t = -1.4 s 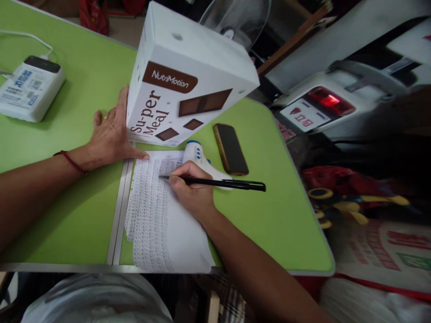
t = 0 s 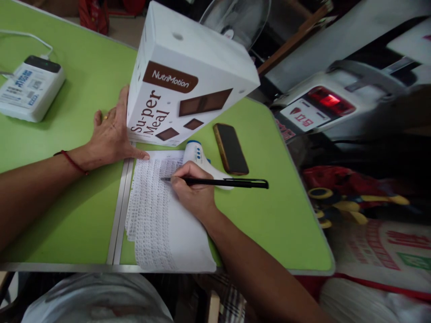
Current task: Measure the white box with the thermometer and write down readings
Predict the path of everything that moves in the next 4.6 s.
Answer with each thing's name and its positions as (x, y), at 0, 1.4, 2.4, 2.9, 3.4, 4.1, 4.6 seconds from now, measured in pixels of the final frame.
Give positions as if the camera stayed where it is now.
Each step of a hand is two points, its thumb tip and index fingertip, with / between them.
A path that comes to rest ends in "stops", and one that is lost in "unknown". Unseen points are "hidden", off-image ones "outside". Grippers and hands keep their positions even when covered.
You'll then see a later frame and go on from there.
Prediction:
black pen: (216, 182) (171, 200) (178, 206) stops
white and blue infrared thermometer: (204, 161) (204, 161) (234, 154) (211, 148) (211, 148) (209, 150) (208, 151)
white NutriMotion Super Meal box: (185, 83) (181, 83) (188, 106) stops
left hand: (151, 164)/(136, 95) (151, 137)/(128, 79) (154, 140)/(143, 118) (157, 142)/(143, 119) (158, 146)/(143, 120) (158, 148)/(143, 119) (154, 148)/(140, 122)
right hand: (174, 178)/(177, 182) (175, 178)/(155, 177) (220, 174)/(195, 173) (192, 171)/(182, 160) (190, 168)/(179, 154) (191, 169)/(178, 158) (188, 172)/(178, 165)

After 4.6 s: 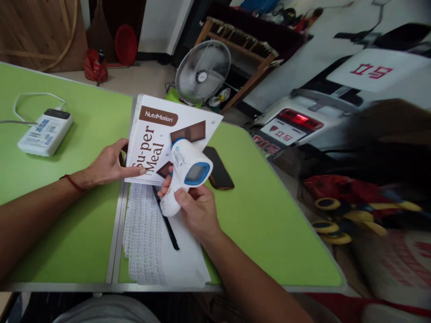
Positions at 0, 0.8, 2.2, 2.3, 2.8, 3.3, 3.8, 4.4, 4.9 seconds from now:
black pen: (166, 222) (166, 222) (192, 201) (191, 201) (196, 199) stops
white and blue infrared thermometer: (184, 174) (186, 181) (190, 183) stops
white NutriMotion Super Meal box: (170, 137) (166, 125) stops
left hand: (147, 172)/(135, 151) (144, 161)/(135, 136) (144, 185)/(127, 129) (144, 184)/(127, 129) (148, 188)/(129, 133) (149, 189)/(131, 135) stops
right hand: (172, 191)/(167, 185) (189, 191)/(183, 175) (166, 184)/(157, 184) (163, 188)/(160, 186) (163, 193)/(161, 193) (162, 193)/(161, 194) (163, 193)/(162, 194) stops

